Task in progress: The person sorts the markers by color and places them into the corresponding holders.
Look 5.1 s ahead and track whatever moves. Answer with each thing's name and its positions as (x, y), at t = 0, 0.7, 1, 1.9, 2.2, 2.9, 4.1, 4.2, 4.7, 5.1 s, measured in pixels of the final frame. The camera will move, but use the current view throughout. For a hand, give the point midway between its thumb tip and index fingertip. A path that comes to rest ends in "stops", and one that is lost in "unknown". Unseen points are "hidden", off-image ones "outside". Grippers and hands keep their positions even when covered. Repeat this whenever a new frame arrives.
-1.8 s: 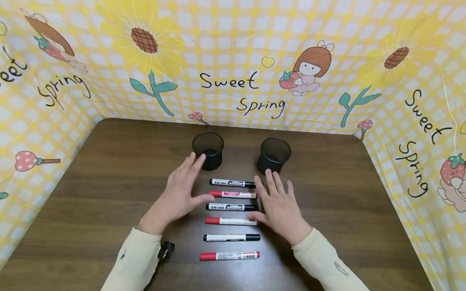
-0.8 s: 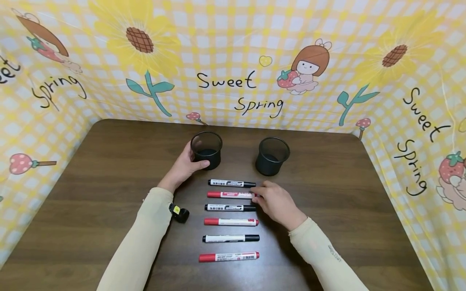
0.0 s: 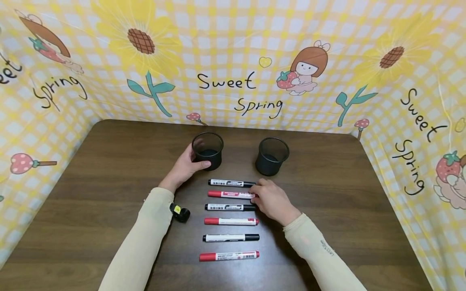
red-capped white marker: (232, 195) (232, 190) (233, 187) (230, 179) (229, 168) (225, 148) (211, 138) (210, 139) (204, 144) (204, 146)
right hand: (242, 196) (240, 190) (236, 182) (226, 167) (225, 158) (220, 137) (201, 127) (199, 128) (193, 133) (193, 136)

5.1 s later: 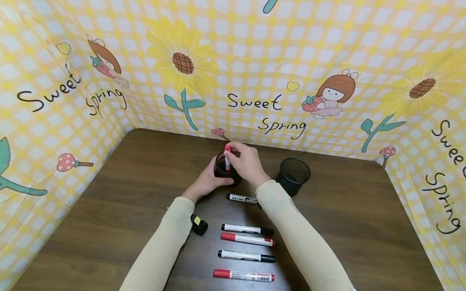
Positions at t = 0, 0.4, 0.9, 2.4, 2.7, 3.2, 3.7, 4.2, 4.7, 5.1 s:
right hand: (218, 150) (216, 148) (215, 149) (229, 139) (240, 156) (256, 206) (257, 237) stops

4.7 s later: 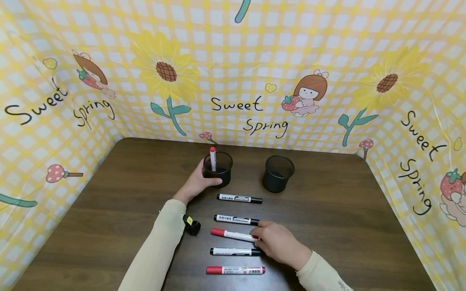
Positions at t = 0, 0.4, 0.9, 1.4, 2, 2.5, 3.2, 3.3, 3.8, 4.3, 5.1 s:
red-capped white marker: (237, 236) (236, 237) (235, 228) (234, 218) (238, 194) (238, 162) (233, 149) (233, 148) (227, 150) (224, 154) (222, 159)
right hand: (246, 238) (246, 236) (241, 227) (234, 214) (231, 187) (231, 154) (225, 141) (225, 140) (218, 141) (215, 145) (212, 149)

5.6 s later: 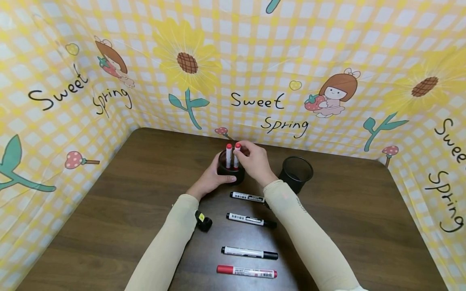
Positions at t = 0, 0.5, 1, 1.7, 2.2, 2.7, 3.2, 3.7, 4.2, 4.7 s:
right hand: (227, 148) (226, 147) (225, 144) (226, 144) (228, 144) (240, 160) (250, 190) (260, 237) (259, 273) (259, 276)

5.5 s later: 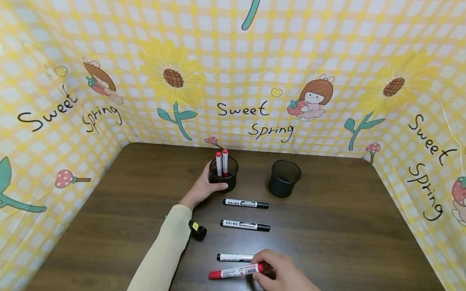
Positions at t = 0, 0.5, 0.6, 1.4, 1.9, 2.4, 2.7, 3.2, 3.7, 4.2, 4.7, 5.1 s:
red-capped white marker: (237, 272) (250, 258) (251, 253) (252, 178) (245, 162) (239, 156) (237, 157) (232, 162) (231, 167) stops
right hand: (243, 269) (246, 248) (246, 243) (245, 170) (237, 153) (231, 145) (228, 146) (223, 153) (221, 158) stops

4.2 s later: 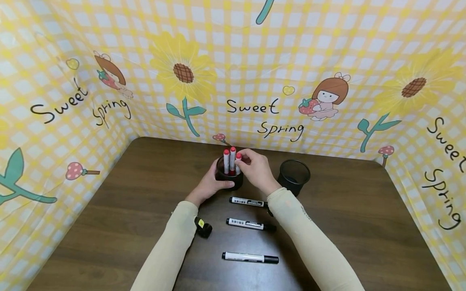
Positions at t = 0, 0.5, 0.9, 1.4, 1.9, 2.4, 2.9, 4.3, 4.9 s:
right hand: (228, 159) (228, 158) (228, 157) (228, 154) (234, 151) (270, 151) (290, 163) (282, 171) (281, 173)

